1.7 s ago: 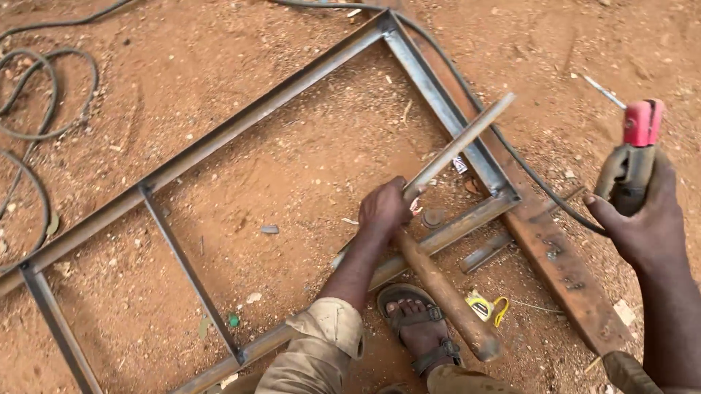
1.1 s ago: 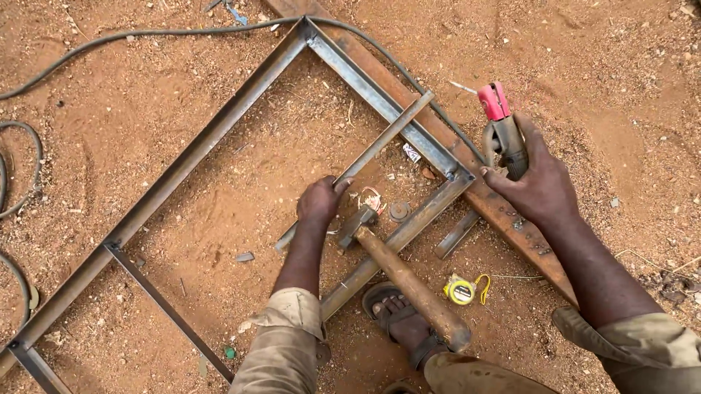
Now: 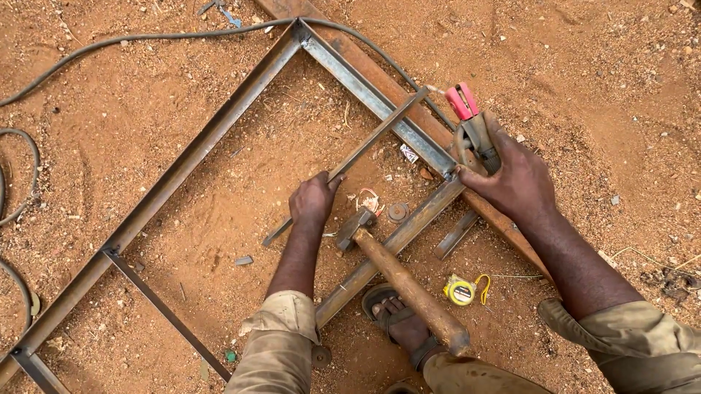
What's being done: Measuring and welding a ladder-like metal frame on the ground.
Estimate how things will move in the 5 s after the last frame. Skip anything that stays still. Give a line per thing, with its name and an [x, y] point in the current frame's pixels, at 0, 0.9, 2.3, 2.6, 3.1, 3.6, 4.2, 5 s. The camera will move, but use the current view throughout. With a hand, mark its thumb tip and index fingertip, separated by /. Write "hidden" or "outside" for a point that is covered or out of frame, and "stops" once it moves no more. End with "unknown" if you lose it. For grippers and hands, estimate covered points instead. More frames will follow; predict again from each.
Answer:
right hand: [460, 175]/[493, 118] [456, 172]/[486, 109] [453, 173]/[486, 108] [451, 168]/[486, 113] [456, 172]/[486, 107] [450, 170]/[483, 114] [450, 171]/[482, 110] [447, 171]/[479, 109]

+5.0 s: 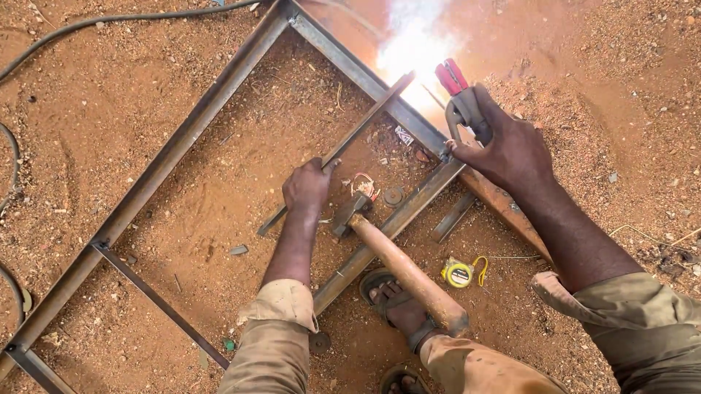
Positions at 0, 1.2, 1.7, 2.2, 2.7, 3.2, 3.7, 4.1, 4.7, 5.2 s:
short angle iron bar: [338, 151] [328, 192] [302, 216] [316, 215] [305, 212] [303, 208] [302, 209] stops
red-tipped welding electrode holder: [466, 105] [535, 50] [487, 90] [445, 124] [408, 153] [322, 171] [324, 173] [328, 174] [316, 172] [262, 153]
left hand: [337, 164]/[321, 170] [341, 196]/[337, 196] [317, 217]/[301, 219] [329, 212]/[313, 218] [319, 212]/[301, 218] [320, 215]/[301, 217] [323, 217]/[303, 219] [322, 216]/[302, 221] stops
right hand: [449, 152]/[483, 84] [508, 96]/[543, 26] unknown

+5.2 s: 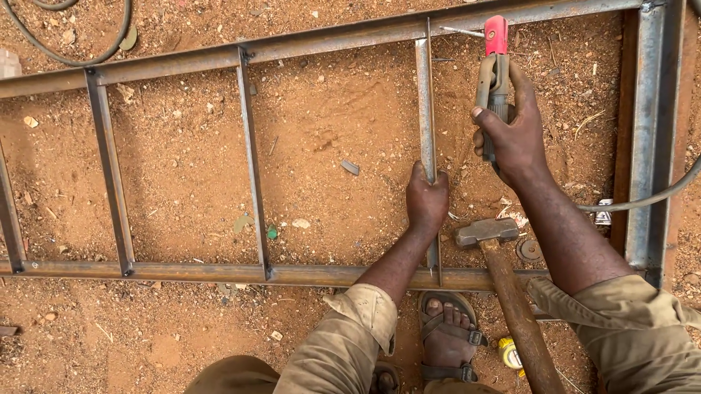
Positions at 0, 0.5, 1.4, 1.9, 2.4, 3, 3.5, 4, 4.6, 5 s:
red-tipped welding electrode holder: [495, 82] [487, 87] [490, 90] [488, 90] [491, 90] [485, 87] [482, 90] [482, 89] [479, 85] [477, 85]
right hand: [478, 114]/[517, 62] [469, 115]/[509, 69] [473, 118]/[512, 72] [471, 118]/[510, 74] [473, 118]/[511, 73] [469, 116]/[505, 72] [466, 117]/[501, 72] [466, 116]/[502, 73] [469, 107]/[494, 68] [470, 105]/[491, 69]

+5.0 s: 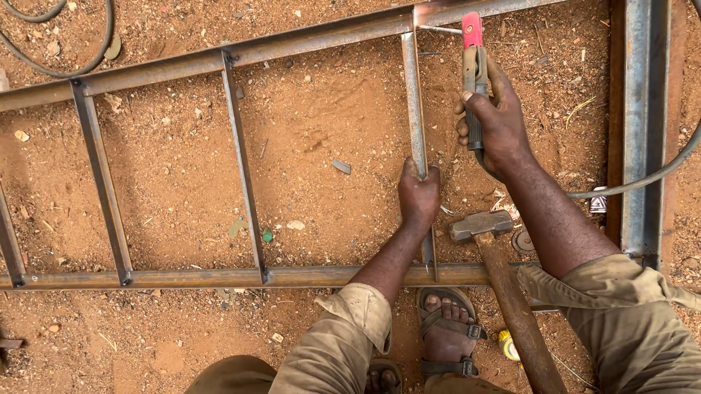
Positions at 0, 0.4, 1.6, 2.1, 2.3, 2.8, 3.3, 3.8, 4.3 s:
short angle iron bar: [418, 149] [421, 151] [434, 144] stops
red-tipped welding electrode holder: [473, 74] [470, 74] [565, 143] [628, 213] [605, 218] [563, 221] [558, 211] hidden hidden
left hand: [434, 172]/[410, 154] [437, 174]/[409, 157] [411, 94]/[402, 86] [378, 44]/[386, 53] [393, 109]/[395, 115] [425, 201]/[429, 206] [433, 212]/[434, 219] [436, 206]/[429, 215] [435, 211]/[432, 223]
right hand: [467, 96]/[487, 57] [455, 108]/[492, 56] [538, 183]/[575, 126] [614, 264]/[633, 199] [584, 257]/[616, 194] [540, 268]/[581, 206] [531, 252]/[577, 196] [610, 274]/[664, 255] [587, 267]/[593, 270]

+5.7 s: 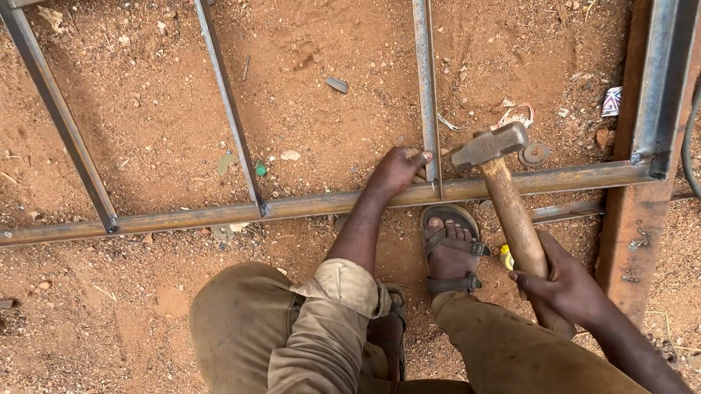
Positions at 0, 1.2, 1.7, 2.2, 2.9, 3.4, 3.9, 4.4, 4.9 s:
wooden-handled hammer: [516, 222] [517, 223] [511, 224] [495, 232] [525, 289] [507, 305] [528, 299] [470, 243] [522, 289]
left hand: [429, 152]/[427, 165] [426, 155]/[424, 167] [426, 155]/[421, 170] [427, 157]/[419, 179] [424, 159]/[423, 167] [418, 163]/[414, 166] [421, 161]/[417, 166] [420, 162]/[417, 175] [411, 163]/[409, 163]
right hand: [510, 274]/[519, 238] [505, 272]/[504, 244] [505, 271]/[503, 239] [499, 283]/[514, 239] [500, 309]/[520, 274] [534, 378]/[555, 352] [512, 332]/[526, 309] [468, 268]/[482, 241] [491, 315]/[497, 307]

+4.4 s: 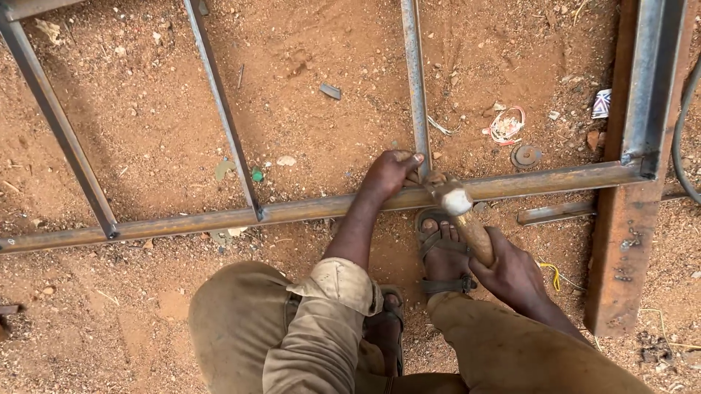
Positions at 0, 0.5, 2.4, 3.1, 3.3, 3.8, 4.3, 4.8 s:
red-tipped welding electrode holder: outside outside hidden [521, 201] [526, 199] stops
wooden-handled hammer: [473, 235] [527, 281] [507, 259] stops
left hand: [422, 154]/[419, 168] [412, 156]/[411, 156] [430, 157]/[412, 147] stops
right hand: [473, 261]/[487, 233] [498, 308]/[504, 299] unknown

